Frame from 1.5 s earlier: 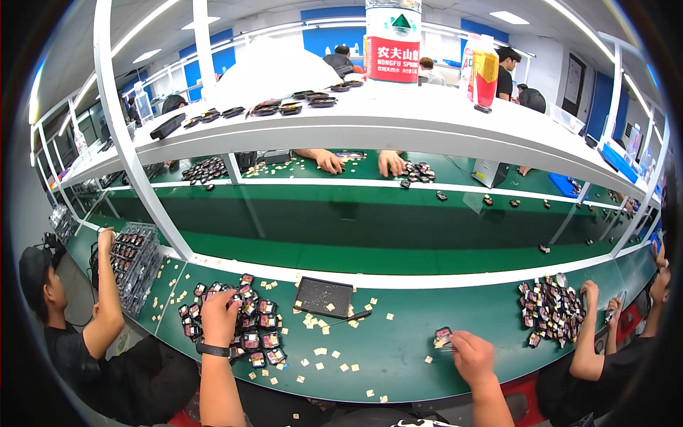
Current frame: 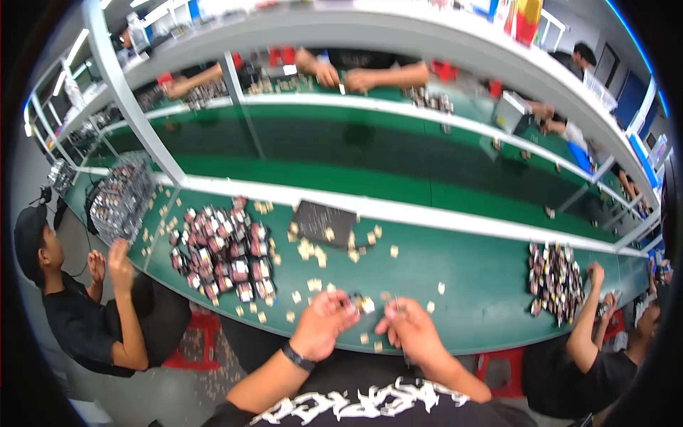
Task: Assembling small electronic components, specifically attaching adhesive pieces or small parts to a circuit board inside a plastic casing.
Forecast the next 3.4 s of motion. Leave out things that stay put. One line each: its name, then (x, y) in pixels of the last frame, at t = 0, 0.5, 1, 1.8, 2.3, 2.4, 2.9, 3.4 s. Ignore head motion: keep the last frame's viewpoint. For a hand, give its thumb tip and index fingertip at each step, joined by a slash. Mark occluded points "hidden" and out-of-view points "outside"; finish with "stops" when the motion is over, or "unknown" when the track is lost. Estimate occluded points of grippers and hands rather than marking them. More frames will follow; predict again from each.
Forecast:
metal tweezers: (393, 310) (382, 327) (378, 317) (376, 321) (372, 316) (371, 314) (376, 311) (370, 320)
left hand: (350, 309)/(347, 297) (352, 310)/(349, 299) (349, 309)/(350, 300) (357, 315)/(352, 306) (350, 318)/(345, 309) (349, 317)/(344, 309) (355, 324)/(354, 308) (351, 316)/(350, 298)
right hand: (390, 312)/(385, 311) (372, 324)/(379, 326) (368, 317)/(376, 319) (376, 323)/(373, 313) (360, 318)/(360, 311) (358, 316)/(361, 310) (360, 315)/(365, 312) (368, 323)/(361, 305)

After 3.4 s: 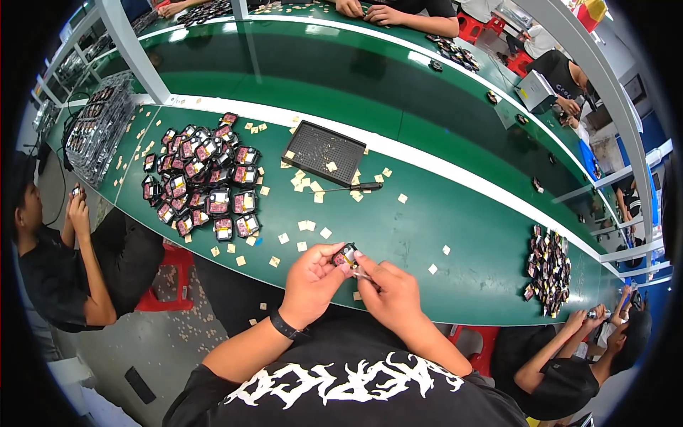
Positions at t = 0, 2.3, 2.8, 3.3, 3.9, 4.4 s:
black plastic casing with pink circuit board: (345, 257) (222, 205) hidden hidden hidden hidden
black plastic casing with pink circuit board: hidden hidden hidden (487, 277) (400, 245) (386, 265)
left hand: (345, 268)/(345, 248) (215, 202)/(214, 199) (230, 218)/(232, 213) (320, 244)/(321, 241) (351, 264)/(351, 261) (354, 264)/(359, 244)

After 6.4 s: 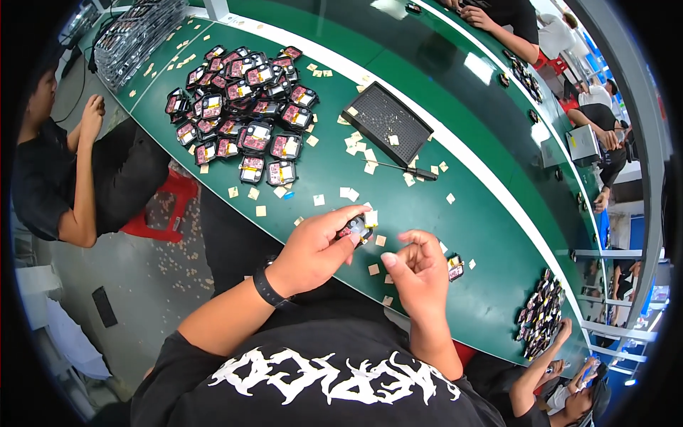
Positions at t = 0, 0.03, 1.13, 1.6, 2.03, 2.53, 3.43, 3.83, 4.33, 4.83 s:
black plastic casing with pink circuit board: (357, 227) (358, 228) (368, 236) (370, 244) (357, 242) (360, 252) (244, 114) (204, 70) hidden hidden
black plastic casing with pink circuit board: (455, 267) (455, 267) (455, 267) (455, 267) (455, 267) (455, 267) (457, 282) (443, 286) (418, 270) (370, 254)
metal tweezers: hidden hidden hidden hidden hidden (466, 279) (469, 288) (455, 292) (438, 283) hidden
left hand: (355, 238)/(368, 210) (356, 238)/(369, 210) (355, 250)/(372, 218) (349, 256)/(373, 223) (353, 251)/(374, 216) (332, 262)/(375, 226) (240, 119)/(241, 106) (210, 69)/(205, 63) (361, 242)/(371, 212) (367, 263)/(380, 236)
right hand: (383, 253)/(395, 237) (384, 254)/(398, 231) (368, 247)/(369, 241) (362, 245)/(373, 244) (396, 252)/(390, 246) (442, 288)/(464, 264) (448, 293)/(464, 277) (436, 296)/(452, 281) (406, 287)/(432, 260) unknown

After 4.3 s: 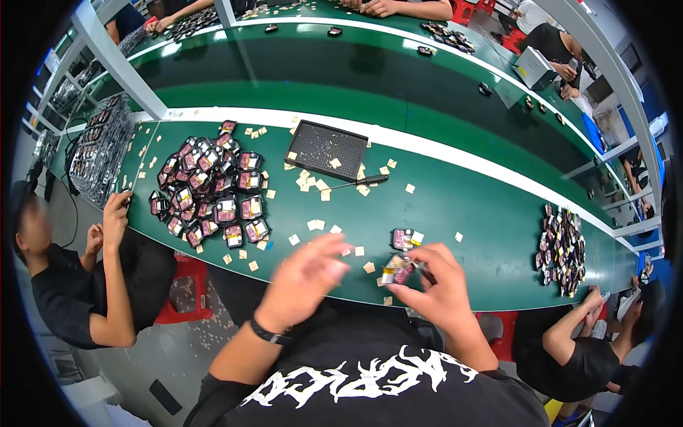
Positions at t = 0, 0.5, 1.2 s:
black plastic casing with pink circuit board: (397, 270) (350, 272) (349, 260)
left hand: (335, 266)/(338, 237) (351, 280)/(357, 253) (356, 268)/(360, 251)
right hand: (397, 287)/(409, 256) (540, 399)/(623, 305) (411, 281)/(412, 264)

